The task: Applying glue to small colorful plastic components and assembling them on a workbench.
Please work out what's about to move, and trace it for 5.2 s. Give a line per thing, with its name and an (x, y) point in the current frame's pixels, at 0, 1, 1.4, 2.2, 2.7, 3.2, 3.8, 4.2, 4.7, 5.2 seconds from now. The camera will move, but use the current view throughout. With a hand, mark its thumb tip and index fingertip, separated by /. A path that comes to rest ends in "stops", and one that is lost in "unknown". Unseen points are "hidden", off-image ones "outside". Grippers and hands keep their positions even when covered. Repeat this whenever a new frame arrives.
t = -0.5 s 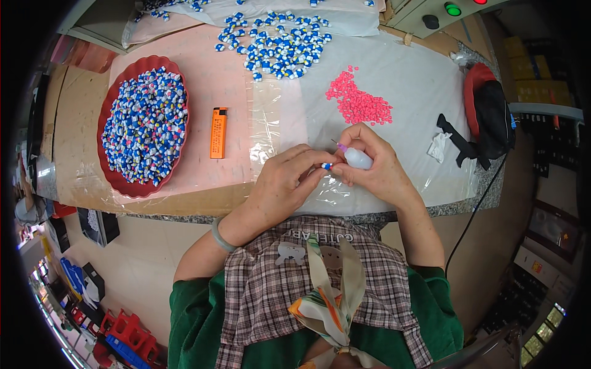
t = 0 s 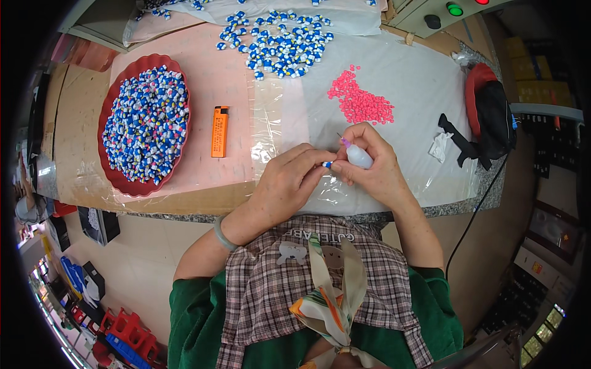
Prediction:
small glue bottle with pink nozzle: (358, 156) (373, 147) (372, 150) (389, 135) (388, 149) (383, 155) (393, 152) (389, 142) (377, 141) (374, 145)
blue and white plastic piece: (328, 164) (259, 80) hidden hidden hidden hidden hidden hidden hidden hidden
small bunch of blue and white plastic pieces: hidden hidden (279, 65) (311, 142) (307, 151) (308, 153) (307, 151) (300, 152) stops
left hand: (324, 169)/(333, 155) (281, 85)/(277, 74) (283, 72)/(277, 58) (312, 142)/(323, 132) (320, 156)/(321, 142) (321, 158)/(322, 144) (319, 157)/(321, 143) (311, 158)/(313, 144) (311, 160)/(312, 147) (305, 159)/(309, 145)
right hand: (334, 165)/(344, 143) (350, 147)/(356, 145) (348, 152)/(354, 146) (384, 135)/(390, 121) (386, 149)/(395, 116) (374, 156)/(390, 122) (382, 152)/(395, 126) (375, 145)/(380, 128) (372, 143)/(373, 133) (369, 146)/(366, 134)

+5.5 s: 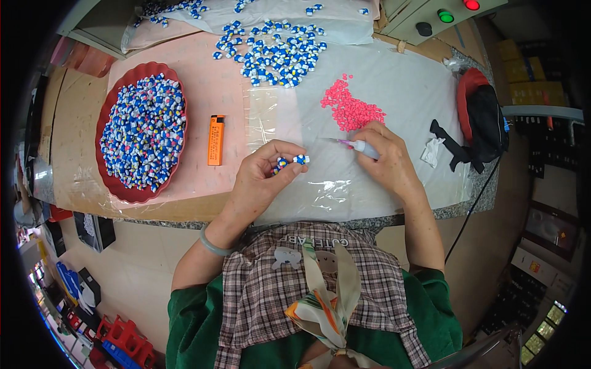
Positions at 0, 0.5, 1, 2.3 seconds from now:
small glue bottle with pink nozzle: (366, 149) (363, 151) (347, 160) (361, 139)
small bunch of blue and white plastic pieces: (290, 162) (292, 164) (305, 168) (266, 148)
left hand: (299, 167)/(302, 154) (303, 169)/(306, 156) (313, 175)/(316, 159) (276, 121)/(283, 114)
right hand: (362, 153)/(359, 141) (354, 152)/(356, 144) (328, 168)/(326, 165) (338, 143)/(341, 137)

